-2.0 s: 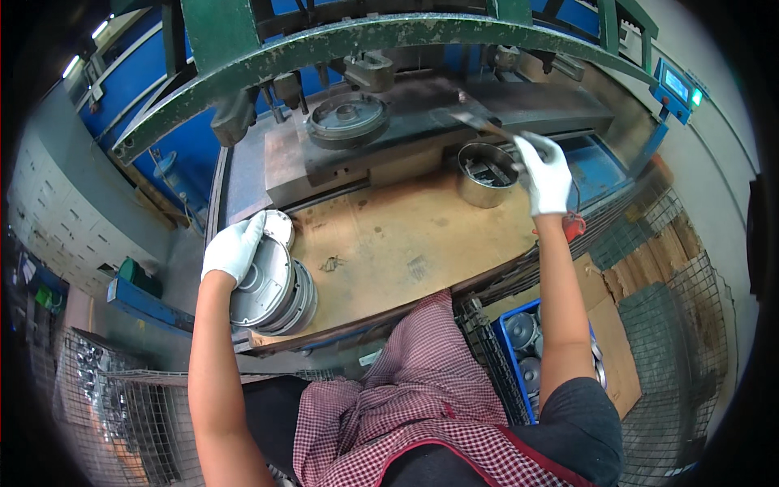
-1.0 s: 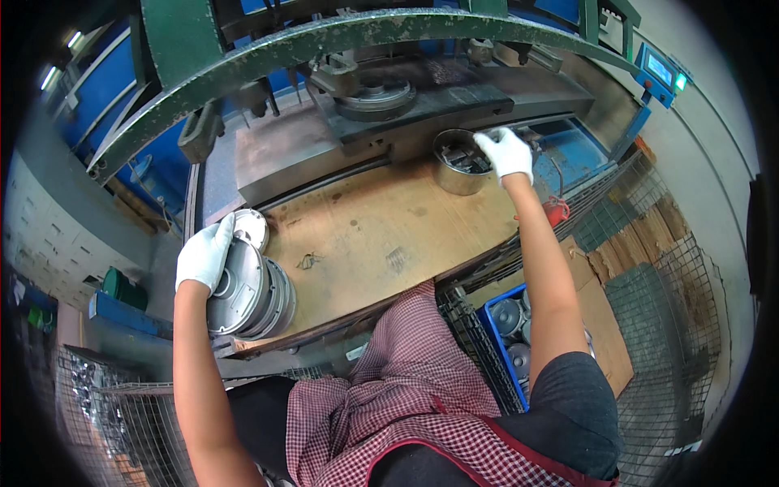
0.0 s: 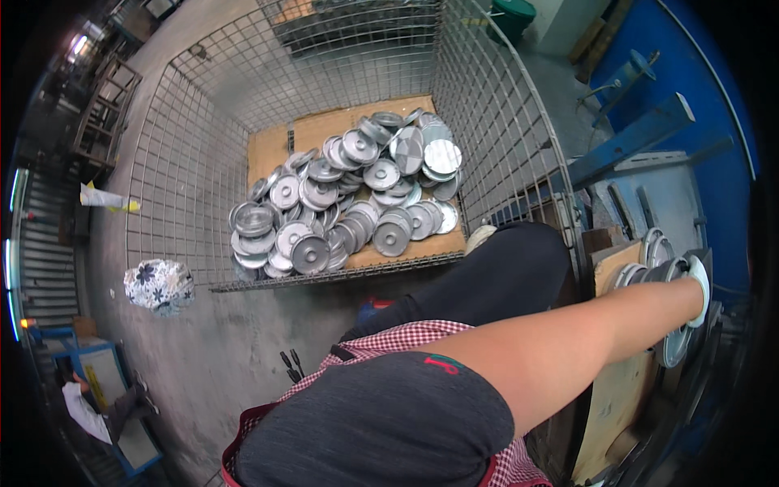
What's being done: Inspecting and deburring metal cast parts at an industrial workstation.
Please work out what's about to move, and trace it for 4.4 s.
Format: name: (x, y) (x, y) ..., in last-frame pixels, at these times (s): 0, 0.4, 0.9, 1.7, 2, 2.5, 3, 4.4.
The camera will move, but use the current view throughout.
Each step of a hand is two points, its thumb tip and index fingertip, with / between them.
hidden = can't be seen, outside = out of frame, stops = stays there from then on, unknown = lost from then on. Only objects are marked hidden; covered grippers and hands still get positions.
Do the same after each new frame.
dark-handled brush: hidden hidden hidden hidden hidden (627, 462) (627, 462) (719, 366)
left hand: (685, 315)/(684, 301) (687, 325)/(692, 308) (688, 320)/(690, 300) (698, 308)/(697, 290) (698, 308)/(692, 286) (696, 272)/(684, 248) (695, 279)/(681, 253) (694, 296)/(677, 276)
right hand: (593, 483)/(599, 483) (602, 482)/(610, 481) (597, 484)/(606, 483) outside/(598, 486) (590, 482)/(582, 483) (597, 475)/(586, 475) (600, 472)/(593, 480) (720, 368)/(719, 373)

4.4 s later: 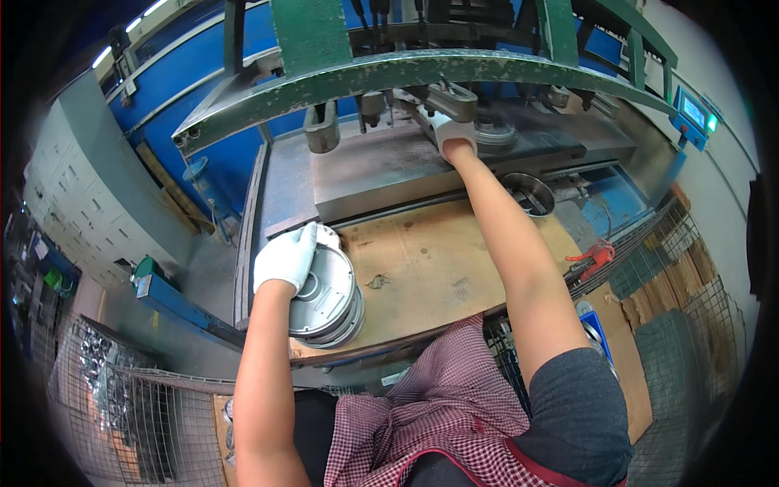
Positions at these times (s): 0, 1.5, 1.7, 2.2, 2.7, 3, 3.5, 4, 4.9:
dark-handled brush: (416, 111) (532, 200) (532, 197) hidden hidden hidden hidden hidden (526, 201)
right hand: (419, 108)/(429, 101) (537, 195)/(543, 194) (540, 202)/(548, 196) (562, 229)/(565, 227) unknown

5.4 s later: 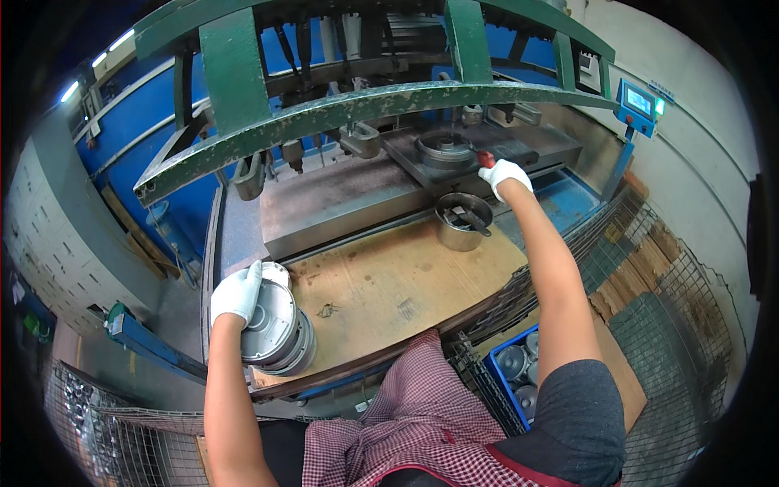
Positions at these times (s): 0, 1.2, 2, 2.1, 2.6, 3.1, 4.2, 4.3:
red air blow gun: (486, 159) (435, 163) (551, 249) stops
round cast metal cover: (444, 146) (444, 146) (444, 146) (444, 146) (315, 202) (366, 308) stops
round cast metal cover: (260, 318) (260, 318) (260, 318) (260, 318) (260, 315) (239, 318) (306, 183) (307, 183)
left hand: (256, 263)/(255, 275) (257, 261)/(256, 273) (257, 261)/(257, 275) (259, 260)/(258, 275) (262, 261)/(262, 277) (300, 315)/(279, 314) (311, 199)/(305, 194) (312, 198)/(306, 193)
right hand: (479, 171)/(494, 175) (429, 180)/(447, 175) (462, 230)/(465, 222) (375, 214)/(379, 205) (327, 220)/(335, 209) (406, 312)/(413, 302) (502, 247)/(508, 255) (502, 247)/(508, 255)

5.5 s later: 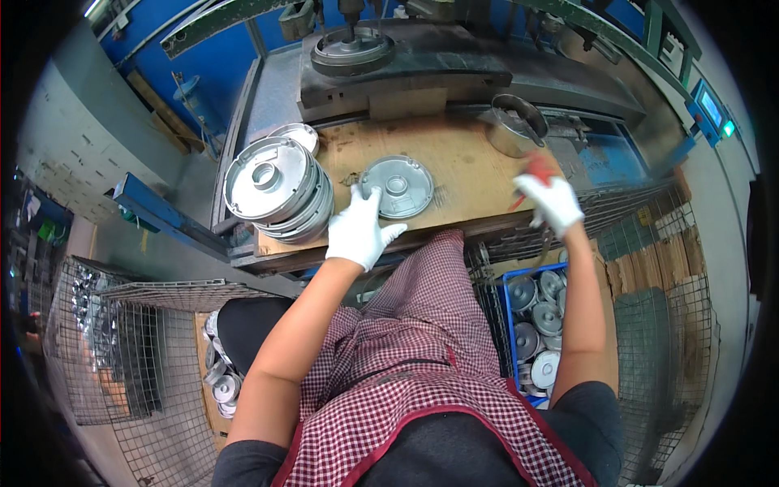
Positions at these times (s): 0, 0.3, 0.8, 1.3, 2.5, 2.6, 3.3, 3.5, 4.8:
red air blow gun: (536, 172) (449, 184) (455, 206) (593, 156) (589, 191) stops
round cast metal cover: (397, 186) (398, 186) (397, 186) (409, 211) (550, 318) (548, 323) hidden hidden hidden
left hand: (396, 224)/(372, 191) (400, 222)/(372, 205) (401, 222)/(374, 207) (395, 261)/(379, 226) (393, 243)/(393, 213) (394, 243)/(393, 213) (311, 185)/(285, 170) (289, 173)/(260, 176) (305, 117)/(298, 127)
right hand: (521, 189)/(524, 192) (445, 200)/(463, 193) (457, 224)/(475, 213) (571, 156)/(586, 162) (540, 317)/(532, 316) (532, 320)/(525, 320) (550, 165)/(556, 165) (548, 164)/(555, 170) (562, 164)/(568, 155)

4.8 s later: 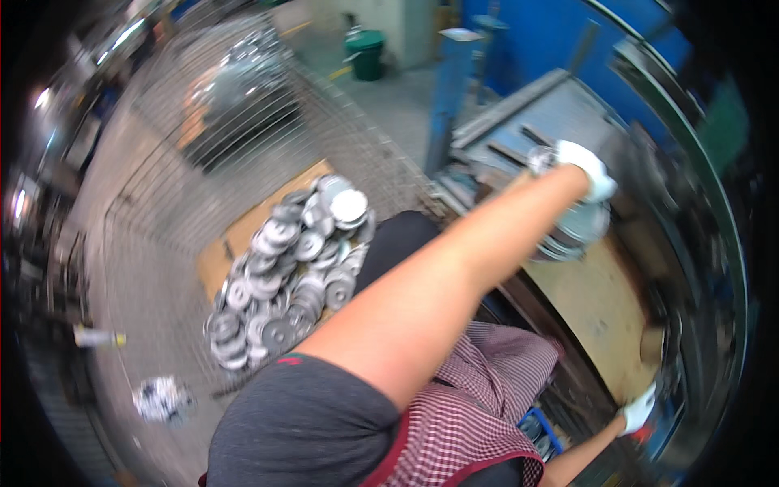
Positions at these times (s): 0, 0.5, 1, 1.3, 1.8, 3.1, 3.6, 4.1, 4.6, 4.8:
left hand: (610, 185)/(590, 178) (610, 192)/(606, 178) (604, 179)/(581, 174) (594, 170)/(569, 164) (591, 169)/(562, 164) (591, 166)/(562, 164) (594, 187)/(575, 173) (602, 177)/(578, 180) (604, 178)/(578, 179) unknown
right hand: (647, 393)/(654, 391) (660, 388)/(662, 386) (642, 387)/(647, 386) (644, 363)/(669, 374) (682, 352)/(682, 354) (677, 348)/(681, 349) (647, 382)/(643, 386) stops

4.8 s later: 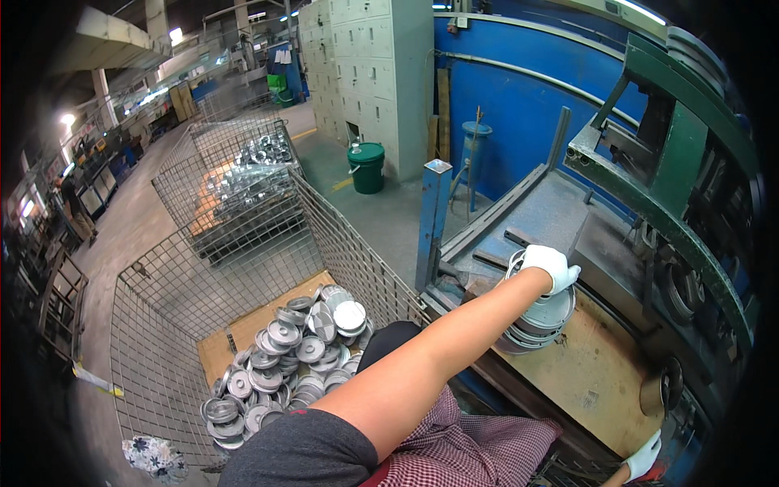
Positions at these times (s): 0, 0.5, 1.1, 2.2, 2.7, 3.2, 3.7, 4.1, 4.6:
dark-handled brush: hidden hidden hidden (665, 397) (681, 391) (700, 328) (676, 253) (660, 271) (641, 251)
right hand: (660, 432)/(657, 439) (660, 432)/(658, 439) (659, 432)/(659, 440) (659, 422)/(670, 432) (679, 405)/(678, 411) (702, 339)/(701, 347) (675, 265)/(683, 263) (665, 283)/(665, 291) (647, 263)/(645, 273)

